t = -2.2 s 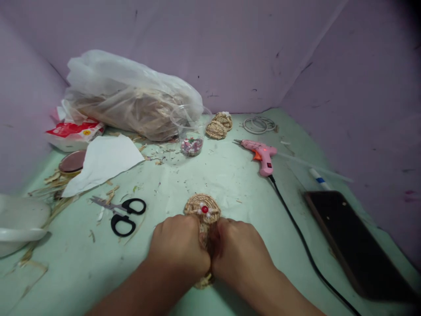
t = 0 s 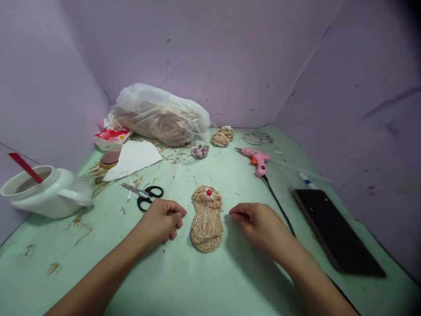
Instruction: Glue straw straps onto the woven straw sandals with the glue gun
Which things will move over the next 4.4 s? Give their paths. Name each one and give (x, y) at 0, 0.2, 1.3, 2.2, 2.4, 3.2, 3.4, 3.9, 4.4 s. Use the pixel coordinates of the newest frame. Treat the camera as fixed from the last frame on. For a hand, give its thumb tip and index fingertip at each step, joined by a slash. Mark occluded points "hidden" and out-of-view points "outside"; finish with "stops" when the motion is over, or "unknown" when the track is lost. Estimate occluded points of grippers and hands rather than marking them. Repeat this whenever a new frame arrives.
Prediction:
left hand: (184, 219)/(186, 218) (188, 219)/(191, 217) (203, 214)/(196, 220) (197, 216)/(196, 223) (197, 217)/(195, 223) (190, 218)/(191, 222) (190, 219)/(189, 224) (198, 219)/(196, 225) (197, 222)/(197, 225)
right hand: (238, 216)/(229, 220) (232, 221)/(224, 226) (220, 217)/(220, 225) (223, 220)/(221, 226) (223, 220)/(220, 226) unknown

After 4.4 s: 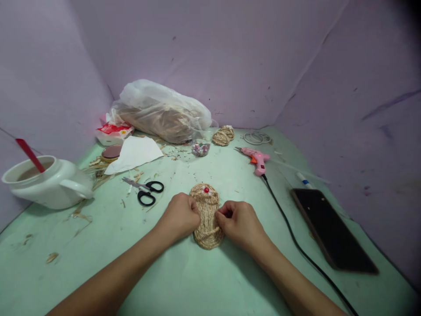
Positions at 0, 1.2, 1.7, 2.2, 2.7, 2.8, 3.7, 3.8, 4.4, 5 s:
woven straw sandal with red bead: (207, 216) (206, 221) (206, 221) (208, 222) (208, 220) (207, 220) (220, 200) (219, 196) (211, 204) (213, 197)
left hand: (196, 217)/(197, 220) (169, 195)/(162, 199) (193, 229)/(174, 246) (202, 224)/(191, 242) (199, 223)/(188, 233) (200, 223)/(188, 234) (206, 206)/(204, 208) (205, 199)/(205, 201) (211, 205)/(204, 207) (194, 196)/(200, 198)
right hand: (222, 215)/(219, 222) (238, 197)/(234, 194) (231, 202)/(224, 198) (225, 203)/(221, 195) (214, 201)/(212, 203) (214, 201)/(212, 203) (228, 199)/(226, 187) (228, 198)/(225, 186) (221, 204)/(216, 193) (220, 197)/(213, 195)

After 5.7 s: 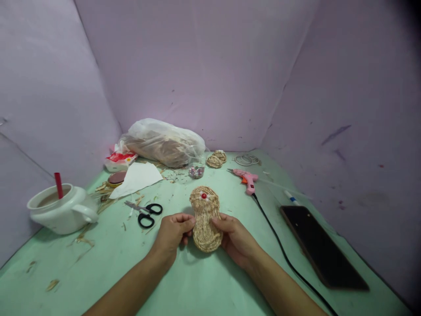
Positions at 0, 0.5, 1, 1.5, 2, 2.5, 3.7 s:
left hand: (199, 219)/(196, 224) (204, 260)/(193, 272) (198, 222)/(201, 218) (206, 240)/(208, 239) (209, 233)/(209, 237) (209, 229)/(209, 239) (193, 198)/(191, 197)
right hand: (210, 219)/(202, 217) (209, 222)/(206, 220) (212, 209)/(206, 213) (223, 228)/(217, 225) (217, 233)/(213, 234) (222, 235)/(214, 233) (254, 207)/(247, 207)

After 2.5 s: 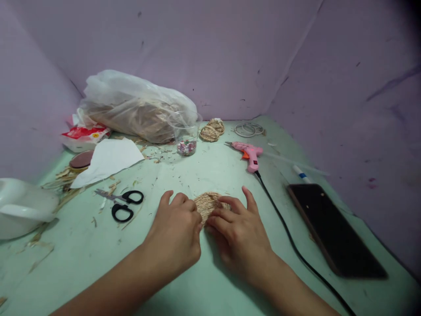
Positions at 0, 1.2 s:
woven straw sandal with red bead: (205, 208) (197, 218)
left hand: (200, 223)/(200, 233) (178, 185)/(176, 183)
right hand: (216, 228)/(206, 226) (263, 198)/(253, 197)

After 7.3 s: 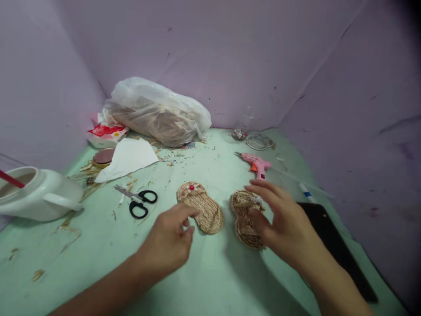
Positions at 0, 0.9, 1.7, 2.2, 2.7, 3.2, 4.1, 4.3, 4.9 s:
woven straw sandal with white beads: (247, 219) (258, 219) stops
left hand: (190, 222)/(201, 213) (185, 220)/(189, 228) (189, 203)/(184, 214) (195, 208)/(189, 215) (198, 212)/(194, 214) (194, 206)/(188, 216) (198, 211)/(192, 212) (197, 208)/(191, 215) (195, 213)/(189, 220)
right hand: (253, 208)/(241, 189) (218, 223)/(215, 231) (218, 206)/(216, 211) (215, 211)/(211, 214) (211, 210)/(211, 215) (213, 210)/(212, 220) (219, 213)/(212, 214) (225, 215)/(212, 213) (212, 212)/(207, 215)

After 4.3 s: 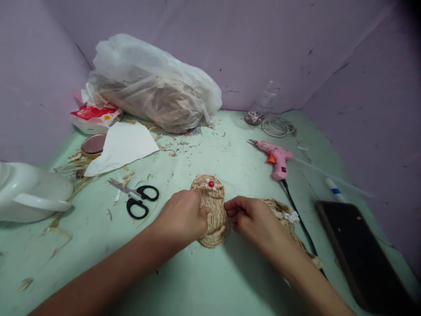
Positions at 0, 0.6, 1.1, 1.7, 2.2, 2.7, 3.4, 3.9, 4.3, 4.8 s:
woven straw sandal with red bead: (211, 211) (210, 213) (213, 213) (212, 219) (209, 229) (211, 232) (211, 228) (210, 227) (213, 225) (204, 215)
left hand: (206, 208)/(199, 215) (204, 213)/(196, 221) (201, 213)/(197, 222) (171, 206)/(176, 204) (190, 226)/(191, 236) (193, 225)/(191, 231) (200, 241)/(217, 226) (197, 240)/(215, 224) (194, 244)/(214, 224) (192, 254)/(213, 237)
right hand: (238, 216)/(222, 212) (223, 212)/(217, 216) (235, 214)/(228, 210) (245, 216)/(238, 218) (217, 215)/(220, 215) (223, 229)/(225, 217) (220, 229)/(221, 212) (221, 225)/(222, 210) (225, 220)/(227, 208) (236, 198)/(228, 188)

